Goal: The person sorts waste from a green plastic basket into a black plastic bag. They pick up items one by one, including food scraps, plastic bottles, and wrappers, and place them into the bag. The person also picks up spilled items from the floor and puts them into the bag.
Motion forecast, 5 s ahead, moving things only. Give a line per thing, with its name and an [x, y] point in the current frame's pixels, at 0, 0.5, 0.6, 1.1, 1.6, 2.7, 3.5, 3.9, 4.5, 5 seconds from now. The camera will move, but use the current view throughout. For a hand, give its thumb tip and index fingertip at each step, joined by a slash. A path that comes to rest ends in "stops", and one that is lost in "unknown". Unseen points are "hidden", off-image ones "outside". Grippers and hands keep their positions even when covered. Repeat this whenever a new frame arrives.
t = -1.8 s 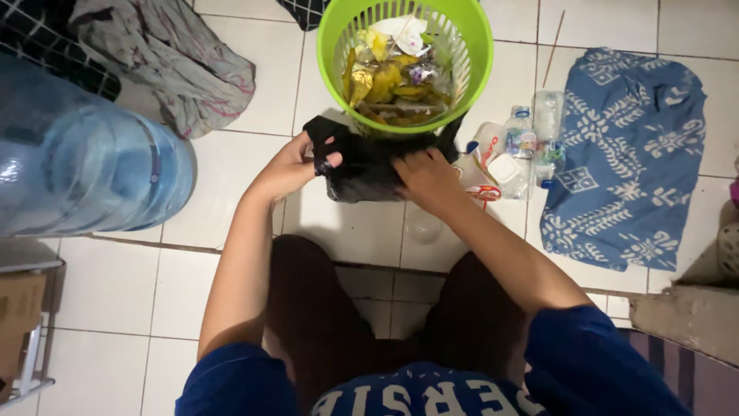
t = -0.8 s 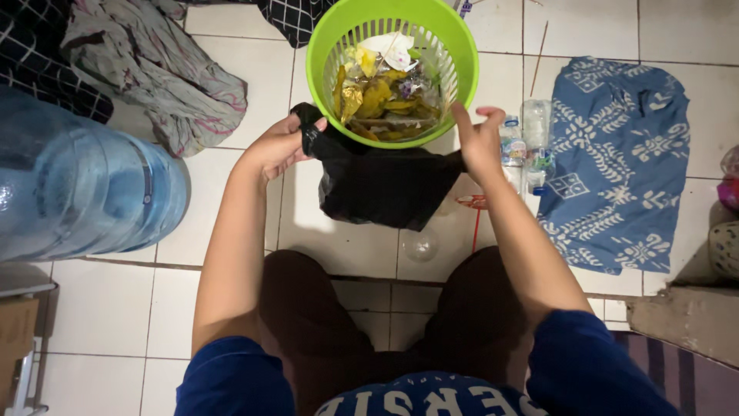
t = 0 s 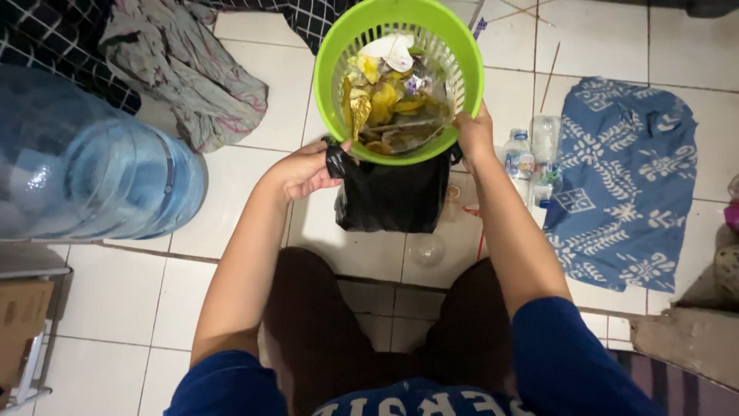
green plastic basket: [398, 79] [429, 73] [423, 78] [388, 97] [384, 92] [396, 95] [402, 111] [415, 82] [413, 92] [398, 105]
black plastic bag: [393, 194] [392, 196] [390, 197] [377, 195] [382, 191] [384, 195] [380, 206] [385, 207] [366, 202] [335, 210]
left hand: [345, 144]/[349, 148] [341, 157]/[350, 160] [345, 158]/[354, 164] [321, 123]/[322, 133] [302, 123]/[303, 106] [312, 141]/[318, 122] [313, 158]/[329, 135] [314, 156]/[325, 133] [309, 158]/[317, 139] [304, 157]/[301, 151]
right hand: [459, 116]/[459, 94] [474, 127]/[487, 101] [473, 130]/[481, 106] [455, 144]/[457, 122] [457, 164]/[459, 98] [453, 156]/[459, 166] [442, 206]/[437, 213] [459, 177]/[459, 180] [463, 181]/[451, 177] [453, 184]/[448, 186]

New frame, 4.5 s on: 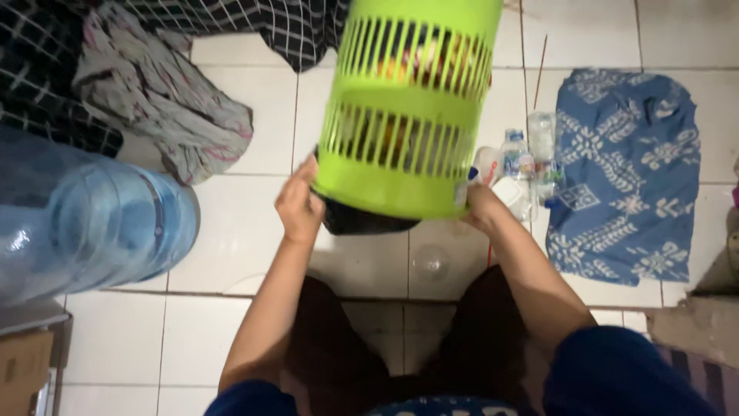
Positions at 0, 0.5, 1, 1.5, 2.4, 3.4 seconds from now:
green plastic basket: [406, 106] [392, 122] [393, 131] [364, 162] [340, 173] [332, 175]
black plastic bag: [367, 220] [337, 233] [300, 171] [435, 202] [426, 170] [424, 176]
left hand: [306, 184]/[313, 166] [301, 184]/[297, 179] [283, 203]/[281, 180] [303, 210]/[303, 213] [300, 209]/[302, 200] [302, 214]/[309, 203]
right hand: [463, 186]/[451, 183] [454, 193]/[449, 194] [451, 198]/[444, 208] [438, 212]/[437, 218] [442, 196]/[438, 203] [441, 196]/[437, 196]

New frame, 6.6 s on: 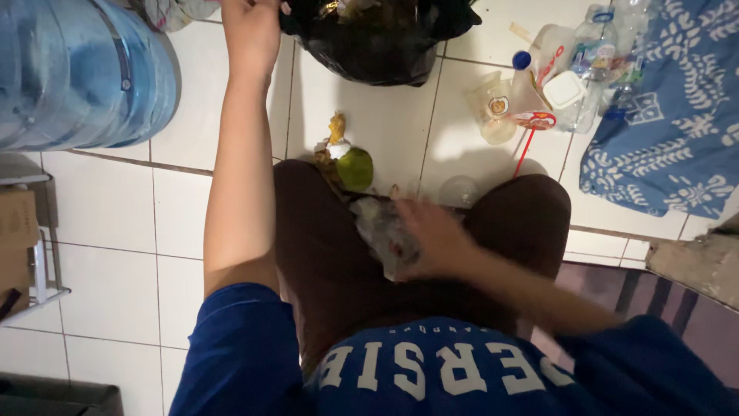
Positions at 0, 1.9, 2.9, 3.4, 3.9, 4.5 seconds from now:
black plastic bag: [375, 37] hidden [335, 29] [337, 32] [339, 36] [348, 30]
crumpled clear plastic wrapper: [383, 235] [342, 225] hidden hidden [384, 13] [341, 57]
green fruit peel: [354, 169] [354, 169] [354, 169] [354, 169] [354, 169] [331, 121]
right hand: [406, 268]/[401, 193] [373, 141]/[384, 125] [473, 49]/[486, 26] unknown

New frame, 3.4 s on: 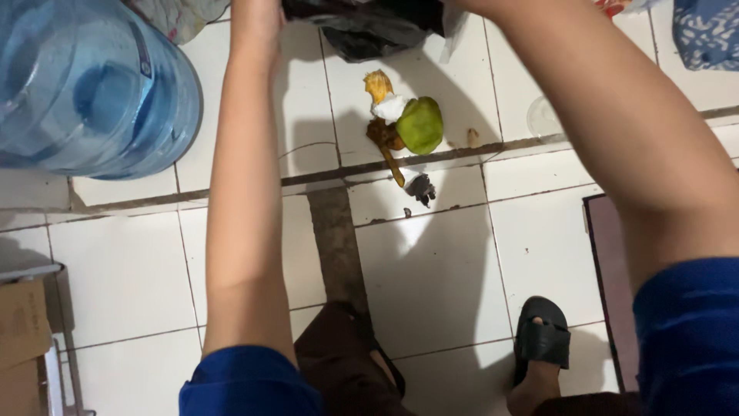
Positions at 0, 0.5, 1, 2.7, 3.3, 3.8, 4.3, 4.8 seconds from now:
black plastic bag: [397, 32] [404, 31] [406, 30] hidden [405, 32] [412, 45] [396, 53] [412, 54]
crumpled clear plastic wrapper: hidden outside [440, 31] stops
green fruit peel: [420, 125] [420, 125] [411, 129] [382, 30] stops
clear plastic dome lid: [543, 117] [543, 117] [543, 117] [543, 117] [543, 117] [543, 117] [557, 127] [541, 138]

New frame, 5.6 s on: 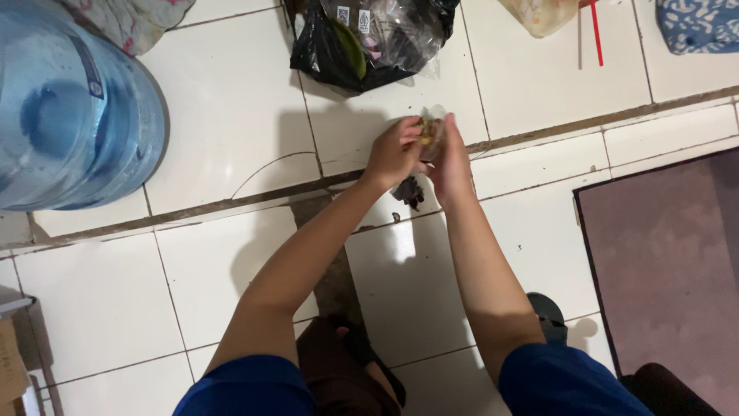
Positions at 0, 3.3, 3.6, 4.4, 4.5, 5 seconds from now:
black plastic bag: [369, 44] hidden hidden hidden hidden [330, 40]
dark crumpled scrap: [409, 193] [423, 115] [375, 195] [443, 94] [442, 37] hidden
right hand: [453, 118]/[431, 119] [434, 131]/[423, 106] [382, 195]/[370, 178] [453, 91]/[444, 92] [456, 30]/[448, 27] [331, 13]/outside

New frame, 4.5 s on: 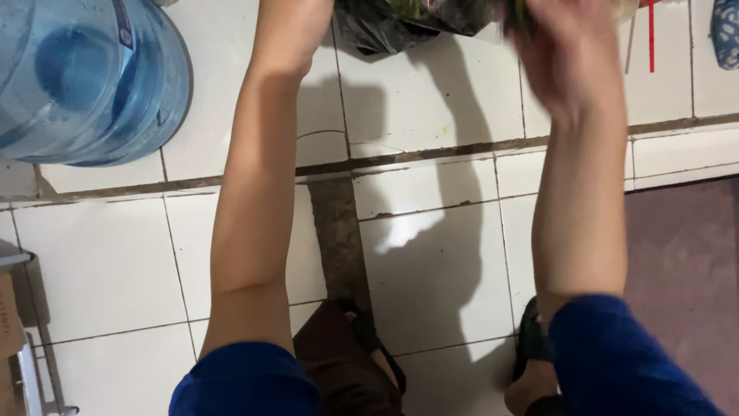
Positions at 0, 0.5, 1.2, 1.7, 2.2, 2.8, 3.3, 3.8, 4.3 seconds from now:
right hand: [536, 10]/[525, 6] outside outside outside outside outside outside outside outside

